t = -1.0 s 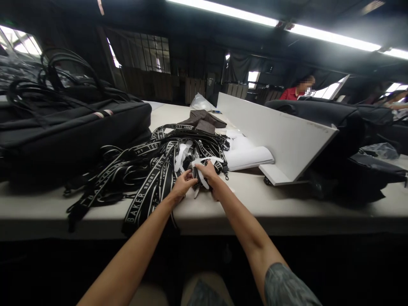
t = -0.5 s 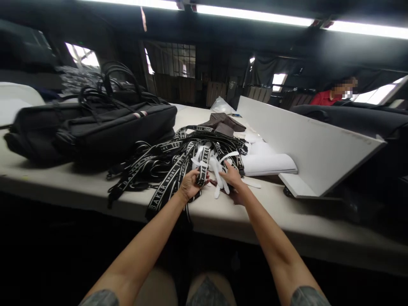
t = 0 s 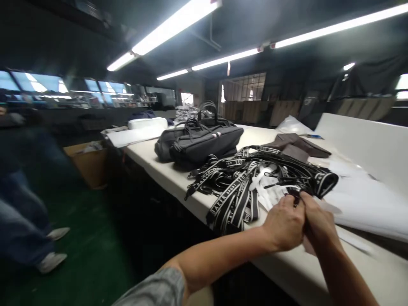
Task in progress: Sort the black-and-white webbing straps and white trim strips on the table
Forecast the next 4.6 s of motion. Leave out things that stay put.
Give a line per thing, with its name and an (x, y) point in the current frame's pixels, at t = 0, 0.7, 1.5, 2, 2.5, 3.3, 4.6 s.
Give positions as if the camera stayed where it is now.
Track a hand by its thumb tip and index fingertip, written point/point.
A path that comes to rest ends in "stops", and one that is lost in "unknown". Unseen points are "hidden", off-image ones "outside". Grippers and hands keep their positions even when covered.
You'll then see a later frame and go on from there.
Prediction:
folded black-and-white webbing strap with clips: (296, 197) (349, 217) (344, 207) (355, 211) (374, 217) (350, 183) (352, 230)
curled white paper sheet: (367, 208) (367, 208) (369, 200) (351, 196) (351, 197) (333, 177) (369, 187)
long black-and-white webbing strap: hidden (317, 186) (317, 186) (317, 186) (317, 186) (317, 186) (285, 186)
left hand: (304, 226)/(303, 199) (315, 220)/(324, 213) (308, 210)/(315, 209) (307, 210)/(314, 209) (307, 209)/(313, 209) (306, 207)/(311, 207) (283, 192)/(280, 185)

